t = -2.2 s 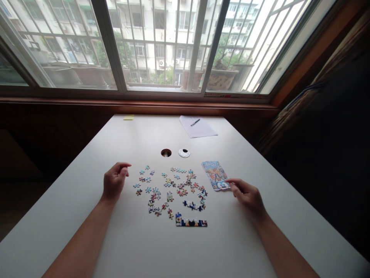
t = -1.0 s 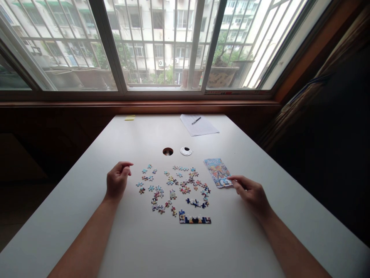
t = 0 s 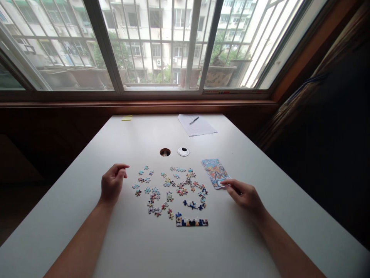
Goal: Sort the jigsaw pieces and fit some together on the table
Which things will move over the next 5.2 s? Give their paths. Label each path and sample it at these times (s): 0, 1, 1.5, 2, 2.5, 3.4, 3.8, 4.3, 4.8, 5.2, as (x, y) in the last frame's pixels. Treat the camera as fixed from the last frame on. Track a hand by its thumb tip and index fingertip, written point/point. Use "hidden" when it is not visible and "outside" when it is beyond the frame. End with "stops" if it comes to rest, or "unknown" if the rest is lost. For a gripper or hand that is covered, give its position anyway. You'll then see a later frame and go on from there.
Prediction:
left hand: (123, 170)/(128, 168) (124, 170)/(128, 168) (124, 170)/(129, 169) (124, 171)/(128, 170) (123, 171)/(128, 171) (123, 172)/(127, 173) stops
right hand: (226, 186)/(221, 185) (225, 188)/(220, 186) (225, 189)/(220, 187) (225, 189)/(219, 186) (225, 188)/(219, 186) (219, 184)/(214, 183) (201, 165)/(196, 165) (194, 171)/(191, 171) (174, 182)/(169, 183) (170, 184)/(172, 187)

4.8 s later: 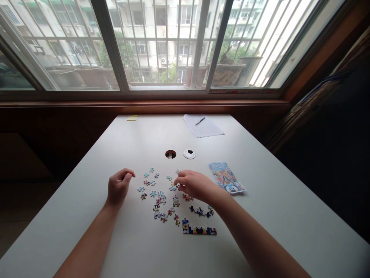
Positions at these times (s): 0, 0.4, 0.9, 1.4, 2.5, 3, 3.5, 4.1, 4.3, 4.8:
light blue jigsaw piece: (141, 189) (141, 189) (141, 189) (141, 189) (141, 189) (142, 190) (143, 190) (159, 189) (171, 196) (178, 201)
left hand: (130, 176)/(134, 178) (130, 175)/(134, 178) (130, 175)/(134, 177) (130, 175)/(134, 177) (142, 182)/(144, 183) (141, 189)/(141, 190) (141, 190)/(143, 189) (156, 189)/(154, 187) (170, 196)/(167, 193) (177, 202)/(174, 197)
right hand: (181, 186)/(176, 188) (176, 189)/(178, 192) (171, 190)/(176, 192) (173, 189)/(172, 192) (179, 181)/(183, 183) (182, 199)/(188, 203) (195, 205)/(198, 209) (190, 202)/(189, 204) (186, 202)/(182, 198) (185, 202)/(183, 203)

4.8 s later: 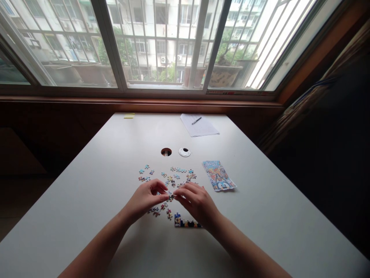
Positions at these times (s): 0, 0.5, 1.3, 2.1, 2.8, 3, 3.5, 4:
left hand: (170, 196)/(167, 192) (165, 192)/(166, 192) (166, 200)/(171, 198) (166, 200)/(172, 197) (166, 200)/(173, 197) (166, 200)/(173, 197) (166, 200)/(173, 197) (155, 185)/(161, 184)
right hand: (177, 196)/(175, 197) (178, 193)/(178, 195) (177, 194)/(179, 195) (177, 196)/(174, 195) (180, 197)/(176, 197) (177, 199)/(173, 198) (177, 198)/(173, 197) (188, 190)/(185, 191)

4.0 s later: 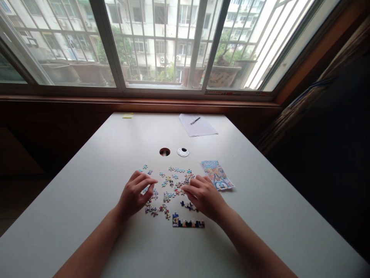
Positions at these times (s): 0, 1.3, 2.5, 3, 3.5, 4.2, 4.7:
right hand: (186, 190)/(183, 191) (256, 163)/(248, 170) (244, 167)/(241, 162) (242, 168)/(239, 162) (241, 169)/(238, 163) stops

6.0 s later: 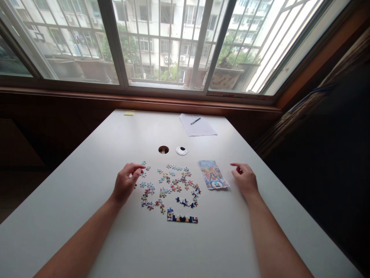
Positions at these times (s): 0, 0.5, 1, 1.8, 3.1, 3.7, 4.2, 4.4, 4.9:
left hand: (140, 169)/(145, 168) (140, 169)/(146, 169) (143, 171)/(148, 171) (161, 184)/(163, 181) (157, 181)/(161, 180) (155, 181)/(160, 180) stops

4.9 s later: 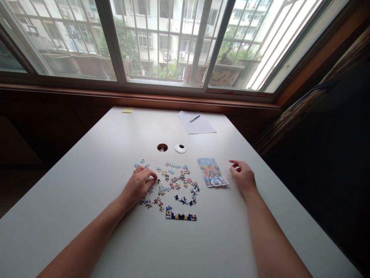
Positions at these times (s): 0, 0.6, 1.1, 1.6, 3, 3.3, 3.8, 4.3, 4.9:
blue patterned jigsaw piece: (158, 181) (162, 185) (166, 189) stops
left hand: (154, 179)/(156, 179) (160, 182)/(159, 181) (164, 189)/(163, 186) (160, 184)/(163, 182) (154, 194)/(166, 193) (156, 194)/(166, 194) stops
right hand: (233, 168)/(230, 161) (218, 166)/(213, 163) (172, 191)/(171, 191) (173, 190)/(174, 193) (172, 192)/(173, 194) (173, 192)/(173, 193) (171, 192)/(170, 193) (172, 193)/(171, 194) (173, 194)/(173, 194)

